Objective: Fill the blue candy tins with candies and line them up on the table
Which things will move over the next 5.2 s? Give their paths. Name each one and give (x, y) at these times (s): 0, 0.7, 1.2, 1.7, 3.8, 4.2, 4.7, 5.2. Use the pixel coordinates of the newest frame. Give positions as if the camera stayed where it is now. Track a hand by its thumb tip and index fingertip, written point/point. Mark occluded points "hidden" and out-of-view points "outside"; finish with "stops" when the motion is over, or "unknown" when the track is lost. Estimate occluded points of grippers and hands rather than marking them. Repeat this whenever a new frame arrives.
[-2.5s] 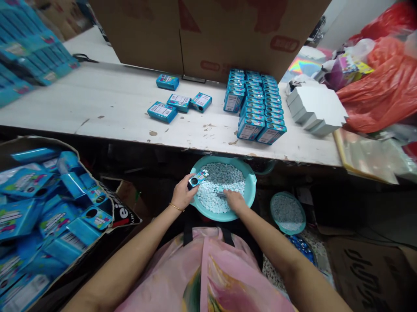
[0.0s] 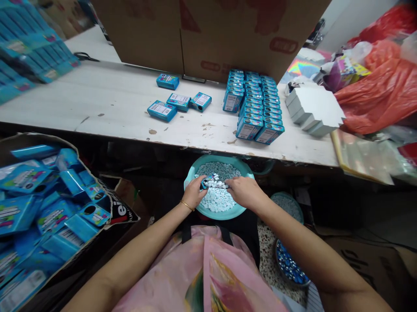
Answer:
blue candy tin: (209, 183) (200, 181) (207, 183) (199, 181) (225, 124) stops
blue candy tin: (201, 101) (201, 101) (201, 101) (201, 101) hidden (162, 164) (178, 180) (210, 181)
narrow metal scoop: (222, 185) (217, 194) (223, 186) (239, 186) (223, 188) (226, 184) (218, 186) (228, 184)
left hand: (206, 189)/(207, 176) (198, 187)/(198, 175) (203, 188)/(204, 176) (198, 188)/(205, 179) unknown
right hand: (229, 189)/(227, 187) (225, 197)/(221, 193) (231, 192)/(226, 185) (248, 193)/(245, 185) (231, 196)/(228, 188) (233, 188)/(228, 185) (220, 192)/(218, 185) (236, 190)/(231, 182)

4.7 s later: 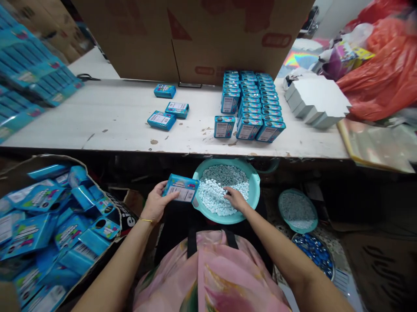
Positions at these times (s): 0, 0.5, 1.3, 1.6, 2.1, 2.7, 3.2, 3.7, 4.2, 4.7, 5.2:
blue candy tin: (181, 188) (214, 186) (199, 184) (188, 184) (212, 186) (201, 185) (192, 181) (211, 186) (207, 186) (195, 186) (202, 184)
narrow metal scoop: (223, 190) (232, 187) (222, 192) (220, 193) (227, 189) (230, 184) (221, 196) (224, 189) (230, 183) (218, 197) (226, 189)
left hand: (178, 192)/(173, 181) (213, 191)/(213, 180) (201, 189)/(197, 180) (191, 188)/(185, 178) (210, 191)/(211, 181) (201, 190)/(200, 180) (196, 186)/(191, 178) (209, 191)/(209, 181) (207, 191)/(207, 181) (197, 190)/(194, 181) (203, 189)/(200, 180)
right hand: (226, 196)/(223, 189) (241, 193)/(236, 185) unknown

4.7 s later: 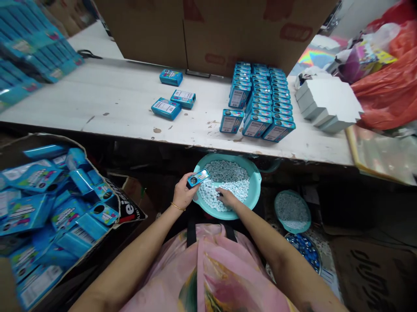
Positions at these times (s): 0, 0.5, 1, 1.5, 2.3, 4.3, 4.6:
blue candy tin: (231, 120) (231, 120) (231, 120) (231, 120) (231, 120) (237, 99) (238, 96)
blue candy tin: (197, 179) (204, 177) (213, 182) (207, 180) (202, 177) (234, 109) (242, 103)
narrow metal scoop: (218, 192) (228, 185) (225, 184) (227, 181) (223, 194) hidden hidden
left hand: (199, 183)/(196, 174) (205, 183)/(203, 173) (211, 187)/(211, 177) (209, 185)/(209, 174) (203, 184)/(201, 172) (235, 118)/(228, 99) (236, 110)/(222, 95)
right hand: (219, 197)/(216, 191) (236, 193)/(230, 184) (232, 187)/(230, 186) (240, 186)/(238, 182) (229, 197)/(226, 194) unknown

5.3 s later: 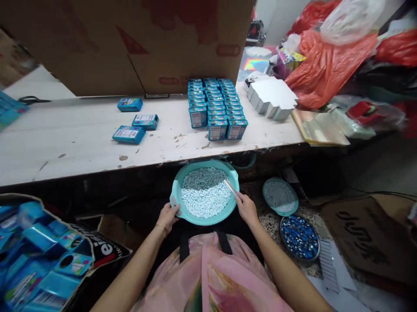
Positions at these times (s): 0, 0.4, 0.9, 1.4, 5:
narrow metal scoop: (232, 190) (227, 199) (240, 188) (363, 195) (252, 176)
teal basin of candies: (205, 192) (206, 196) (204, 195) (283, 187) (278, 267)
left hand: (182, 205)/(179, 204) (183, 216)/(181, 215) (184, 208)/(182, 201) (250, 187)/(247, 177) (254, 177)/(254, 179)
right hand: (237, 197)/(235, 193) (232, 208)/(232, 200) (236, 202)/(237, 202) (331, 202)/(329, 200) (264, 202)/(264, 204)

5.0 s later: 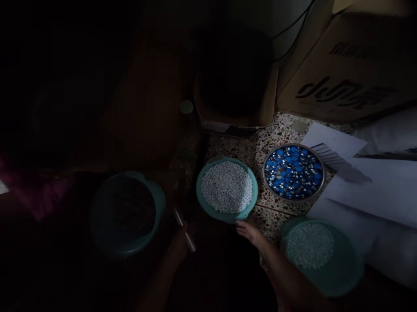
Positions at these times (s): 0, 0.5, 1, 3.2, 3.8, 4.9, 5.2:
narrow metal scoop: (184, 231) hidden hidden hidden outside hidden hidden
teal basin of candies: (227, 189) (224, 190) (212, 232) hidden hidden hidden hidden
left hand: (190, 222)/(192, 226) (200, 202)/(203, 203) (140, 256)/(150, 246) unknown
right hand: (238, 222)/(240, 221) (245, 176)/(247, 177) unknown

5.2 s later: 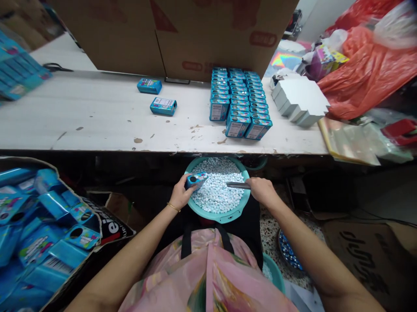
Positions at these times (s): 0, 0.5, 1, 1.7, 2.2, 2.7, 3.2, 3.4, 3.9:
blue candy tin: (196, 180) (187, 179) (205, 182) (195, 180) (187, 181) (204, 183) (202, 180) (193, 181) (190, 181)
narrow metal scoop: (238, 185) (224, 186) (221, 181) (217, 187) (226, 181) (219, 180) (225, 179) (229, 189) (222, 185)
left hand: (197, 186)/(195, 175) (188, 184)/(182, 174) (203, 188)/(205, 176) (196, 183)/(192, 175) (188, 185)/(183, 175) (203, 189)/(203, 177) (201, 187)/(200, 176) (195, 184)/(191, 174) (189, 183)/(184, 174)
right hand: (250, 185)/(246, 186) (225, 187)/(222, 186) (235, 182)/(231, 184) (226, 190)/(222, 189) (231, 183)/(228, 183) (233, 179)/(229, 182) (242, 179)/(238, 181) (239, 188)/(236, 189) (226, 185)/(223, 185)

